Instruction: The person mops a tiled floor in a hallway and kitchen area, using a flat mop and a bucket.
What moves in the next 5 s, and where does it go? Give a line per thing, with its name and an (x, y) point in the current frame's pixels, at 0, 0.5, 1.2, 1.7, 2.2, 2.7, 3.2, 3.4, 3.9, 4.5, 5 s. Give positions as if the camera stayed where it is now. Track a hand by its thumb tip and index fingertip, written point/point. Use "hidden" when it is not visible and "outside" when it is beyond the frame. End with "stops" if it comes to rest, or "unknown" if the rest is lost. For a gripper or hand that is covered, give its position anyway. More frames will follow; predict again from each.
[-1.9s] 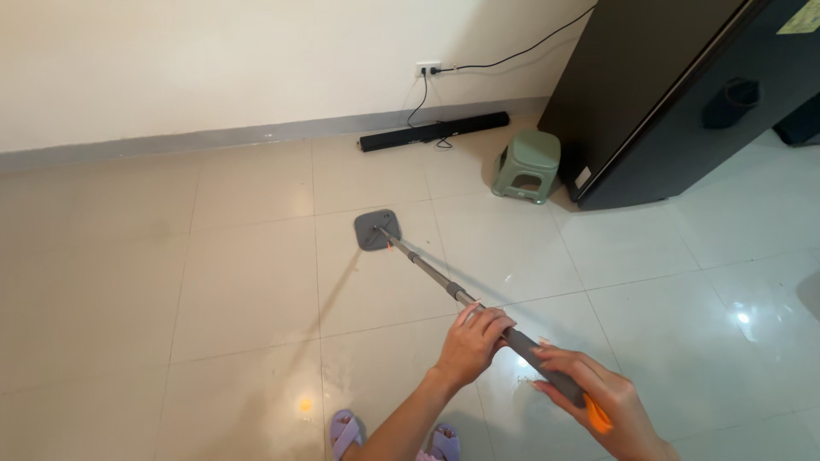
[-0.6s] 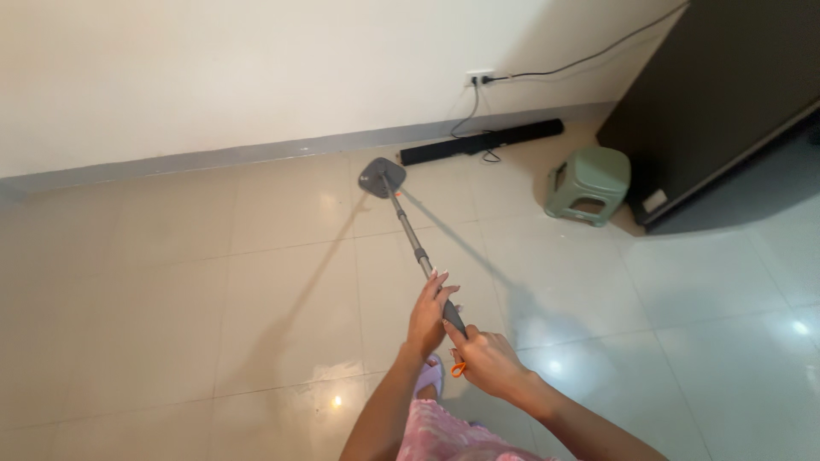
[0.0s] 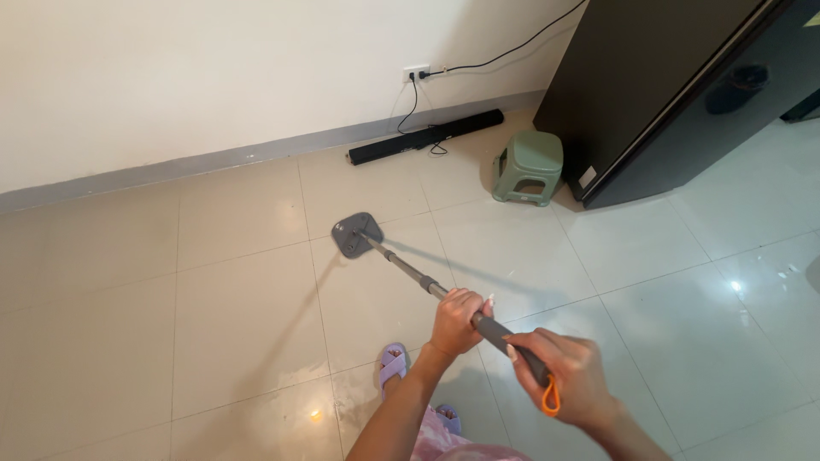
gray flat mop with telescopic handle: (427, 282) (361, 230) (399, 246) (545, 292) (479, 248) (523, 291) (485, 273) (452, 244) (427, 246) (501, 282) (384, 212)
left hand: (490, 300)/(479, 312) (414, 258)/(408, 262) (427, 289)/(425, 256) (580, 334)/(585, 303) (515, 329)/(506, 287) (560, 328)/(559, 321) (523, 313)/(519, 292) (484, 310)/(478, 271) (464, 304)/(469, 287) (566, 310)/(558, 311) (436, 293)/(419, 260)
right hand: (514, 352)/(514, 344) (419, 288)/(417, 280) (486, 331)/(468, 295) (672, 402)/(664, 369) (530, 325)/(529, 294) (671, 421)/(646, 365) (609, 375)/(565, 342) (540, 326)/(510, 300) (503, 345)/(484, 309) (639, 362)/(604, 335) (454, 260)/(433, 242)

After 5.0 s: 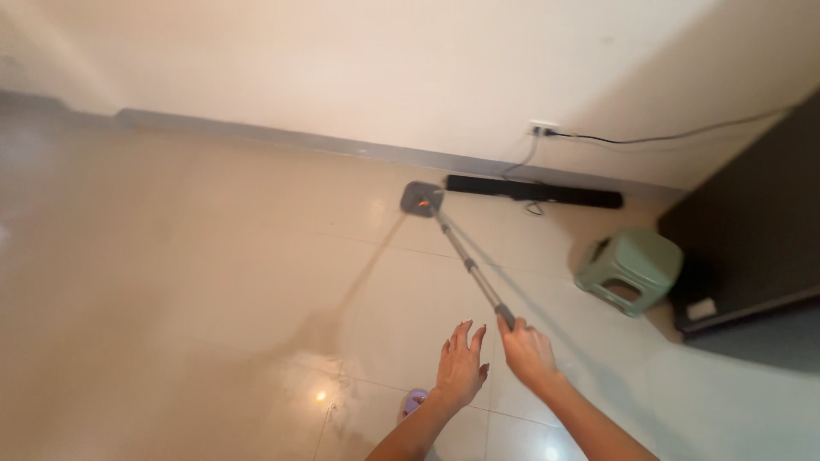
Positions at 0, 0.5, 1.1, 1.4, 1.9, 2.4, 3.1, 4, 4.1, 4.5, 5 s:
gray flat mop with telescopic handle: (466, 260) (470, 292) (525, 385) (458, 308) (446, 298) (552, 413) (450, 366) (438, 379) (482, 406) outside (627, 358)
left hand: (483, 367)/(480, 326) (495, 370)/(509, 344) (598, 442)/(590, 442) (492, 368)/(490, 334) (468, 370)/(483, 334) outside/(614, 449) (488, 401)/(486, 386) (478, 398)/(447, 368) (525, 427)/(489, 392) outside outside/(574, 406)
right hand: (517, 342)/(503, 313) (538, 413)/(522, 365) outside (545, 414)/(522, 376) (522, 411)/(502, 364) outside outside/(565, 442) outside outside outside outside/(640, 434)

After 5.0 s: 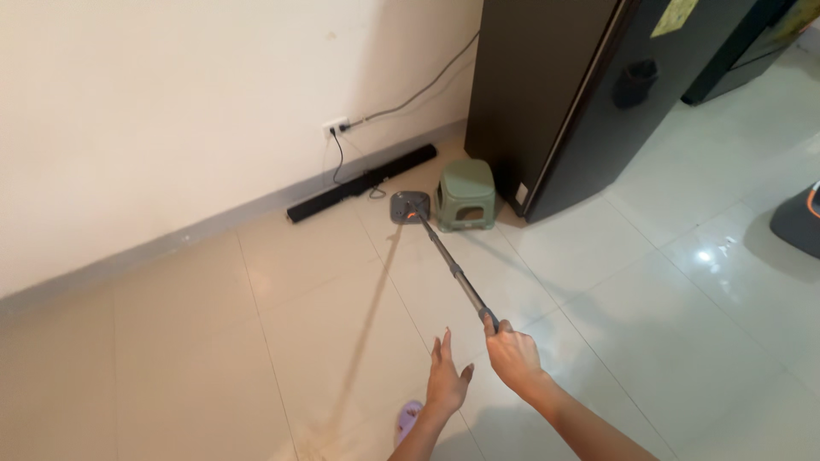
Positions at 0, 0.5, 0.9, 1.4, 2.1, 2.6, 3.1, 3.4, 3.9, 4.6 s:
gray flat mop with telescopic handle: (452, 265) (441, 299) (517, 385) (438, 331) (468, 349) (465, 367) (386, 316) (406, 333) (566, 426) (468, 385)
left hand: (470, 363)/(443, 327) (462, 376)/(465, 331) (584, 435)/(571, 430) (465, 394)/(454, 354) (520, 390)/(509, 383) (524, 388)/(509, 392) (417, 421)/(402, 376) (435, 432)/(424, 383) outside/(671, 458) outside/(513, 420)
right hand: (500, 342)/(490, 311) (494, 414)/(483, 370) outside (502, 427)/(489, 390) outside/(549, 418) outside/(549, 420) (442, 396)/(426, 365) (466, 429)/(451, 390) outside outside/(544, 430)

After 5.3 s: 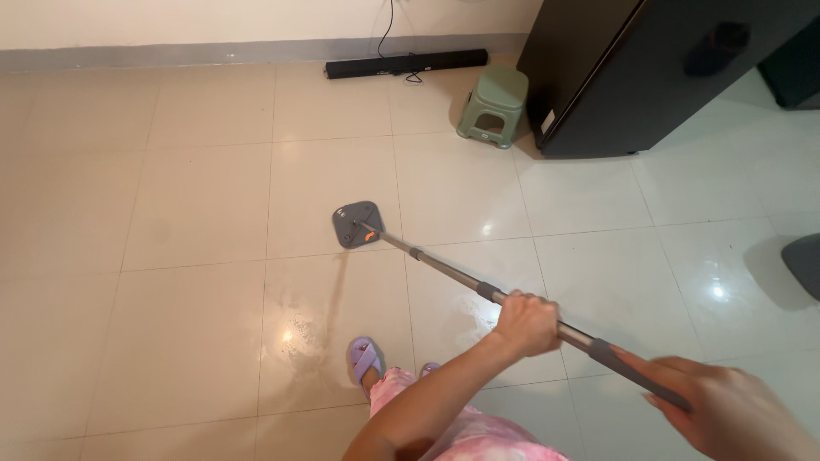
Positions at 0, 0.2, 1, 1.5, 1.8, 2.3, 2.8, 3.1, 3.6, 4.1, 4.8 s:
gray flat mop with telescopic handle: (483, 289) (435, 262) (376, 243) (400, 295) (294, 308) (242, 297) (407, 325) (544, 342) (513, 277) (545, 282) (683, 424)
left hand: (546, 330)/(543, 323) (497, 287)/(492, 286) (430, 277)/(420, 276) (473, 305)/(464, 305) (351, 324)/(342, 308) (301, 337)/(291, 302) (441, 344)/(436, 306) (569, 382)/(580, 341) (538, 355)/(542, 310) (539, 348)/(543, 303) outside
right hand: (659, 403)/(619, 348) (570, 346)/(531, 304) (477, 323)/(446, 287) (557, 320)/(515, 287) (405, 337)/(366, 320) (339, 342)/(307, 318) (551, 413)/(522, 363) outside/(690, 454) (576, 380)/(557, 341) (626, 404)/(601, 355) outside

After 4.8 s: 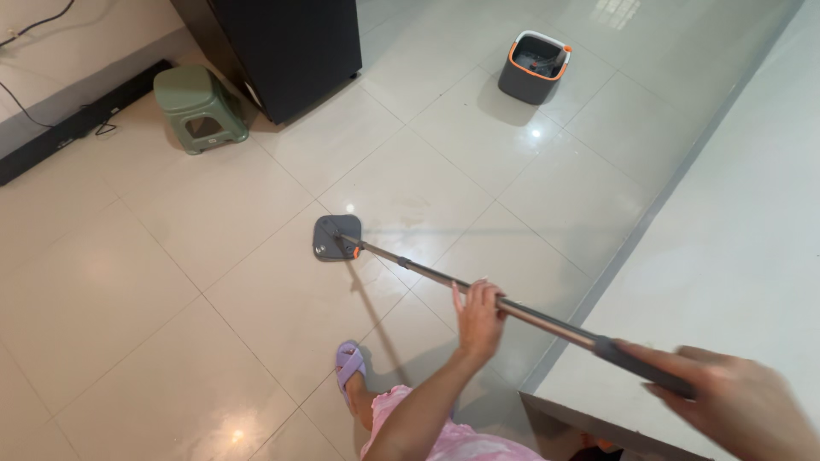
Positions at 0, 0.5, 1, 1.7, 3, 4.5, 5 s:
gray flat mop with telescopic handle: (459, 284) (348, 262) (322, 259) (510, 300) (485, 199) (445, 228) (514, 257)
left hand: (501, 312)/(499, 294) (374, 293)/(364, 261) (360, 296)/(336, 266) (555, 330)/(525, 301) (534, 231)/(518, 229) (488, 266)/(490, 247) (556, 296)/(556, 285)
right hand: (640, 390)/(608, 348) (436, 331)/(412, 301) (388, 344)/(372, 311) (638, 427)/(611, 370) (610, 272)/(566, 234) (566, 291)/(523, 257) (665, 320)/(619, 292)

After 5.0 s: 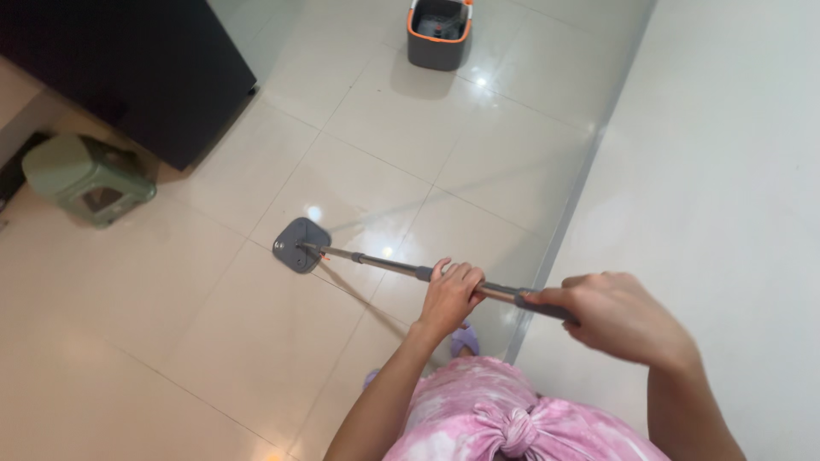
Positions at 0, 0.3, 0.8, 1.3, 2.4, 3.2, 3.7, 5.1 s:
gray flat mop with telescopic handle: (420, 273) (354, 269) (334, 291) (411, 333) (376, 346) (226, 317) (310, 315) (461, 232)
left hand: (484, 293)/(479, 283) (399, 300)/(399, 284) (389, 325)/(384, 319) (486, 341)/(478, 344) (469, 327)/(452, 341) (296, 343)/(269, 313) (380, 309)/(341, 282) (476, 294)/(487, 265)
right hand: (572, 320)/(522, 296) (445, 330)/(418, 305) (425, 374)/(397, 336) (552, 421)/(520, 376) (534, 418)/(508, 352) (311, 364)/(289, 343) (440, 375)/(391, 336) (486, 333)/(481, 300)

